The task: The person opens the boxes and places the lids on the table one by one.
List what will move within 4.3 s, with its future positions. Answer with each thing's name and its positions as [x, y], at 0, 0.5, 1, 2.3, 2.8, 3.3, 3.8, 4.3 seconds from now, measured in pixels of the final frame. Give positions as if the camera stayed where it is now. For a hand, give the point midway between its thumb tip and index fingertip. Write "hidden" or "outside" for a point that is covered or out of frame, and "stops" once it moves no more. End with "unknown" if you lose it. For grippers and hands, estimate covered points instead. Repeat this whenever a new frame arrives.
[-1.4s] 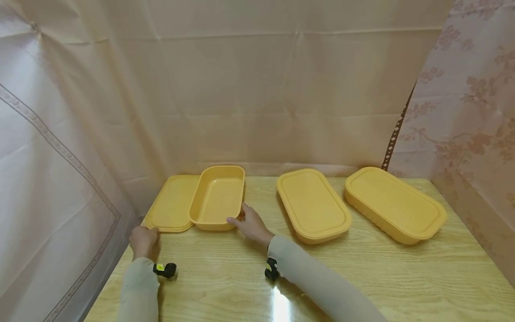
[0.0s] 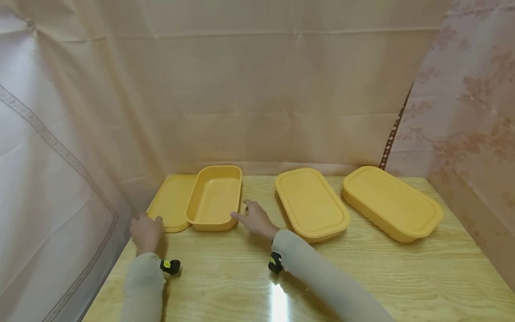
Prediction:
left hand: [152, 219] [167, 201] [186, 190] [230, 186] [247, 187] [266, 188] [280, 197] [287, 203]
right hand: [238, 206] [242, 200] [247, 195] [270, 184] [281, 184] [293, 184] [311, 187] [323, 192]

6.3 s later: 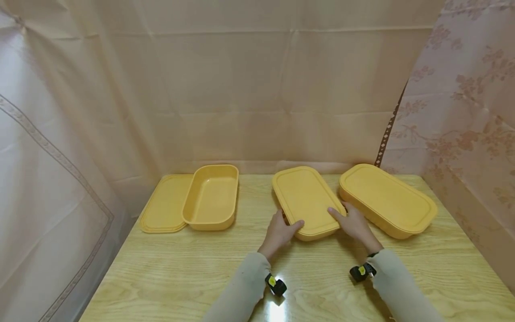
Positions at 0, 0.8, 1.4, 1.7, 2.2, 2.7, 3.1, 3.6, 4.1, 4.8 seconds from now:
left hand: [295, 214] [297, 216] [294, 212] [292, 208] [290, 205] [293, 205] [295, 206] [296, 206] [297, 206] [307, 202]

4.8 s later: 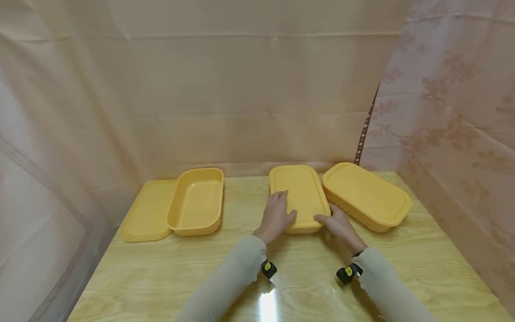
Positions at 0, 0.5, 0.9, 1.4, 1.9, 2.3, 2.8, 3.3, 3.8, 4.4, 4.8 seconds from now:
yellow plastic box: [303, 229] [312, 227] [313, 227] [314, 227] [314, 227] [313, 229] [315, 229] [322, 228] stops
left hand: [292, 201] [315, 227] stops
right hand: [318, 209] [318, 210] [319, 209] [319, 209] [318, 208] [319, 214] [317, 218] stops

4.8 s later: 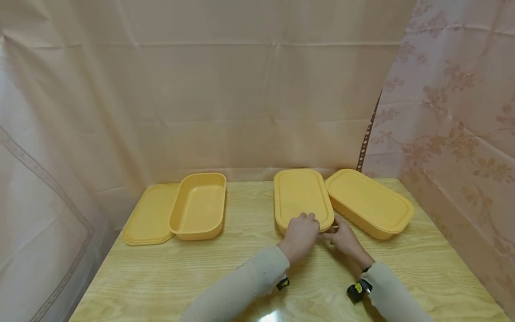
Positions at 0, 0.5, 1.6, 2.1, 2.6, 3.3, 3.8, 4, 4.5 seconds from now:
yellow plastic box: [323, 231] [321, 227] [313, 216] [308, 208] [305, 205] stops
yellow plastic lid: [303, 199] [303, 194] [296, 183] [290, 180] [283, 179] [278, 178] [272, 179] [270, 180] [268, 183]
left hand: [315, 231] [313, 224] [304, 211] [296, 208] [288, 207] [281, 207] [276, 207] [275, 206] [271, 207]

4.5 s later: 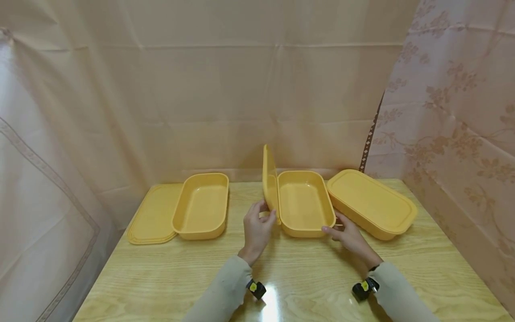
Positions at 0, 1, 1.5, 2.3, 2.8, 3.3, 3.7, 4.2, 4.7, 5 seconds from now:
yellow plastic lid: [270, 183] [270, 192] [269, 194] [268, 195] [266, 196] [262, 197] [260, 198] [258, 200] [256, 204] [256, 206]
left hand: [273, 208] [272, 213] [271, 215] [269, 218] [267, 221] [263, 224] [260, 226] [256, 229] [254, 233] [253, 235]

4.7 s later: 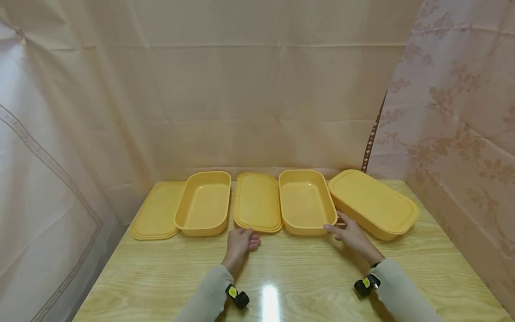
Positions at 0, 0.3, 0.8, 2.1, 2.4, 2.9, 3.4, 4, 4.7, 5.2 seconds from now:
left hand: [255, 231] [254, 233] [255, 235] [262, 223] [266, 218] [277, 212] [287, 207] [312, 207] [339, 217] [354, 229]
right hand: [328, 216] [328, 216] [328, 216] [332, 217] [332, 217] [335, 214] [340, 211] [353, 203] [368, 202] [376, 203]

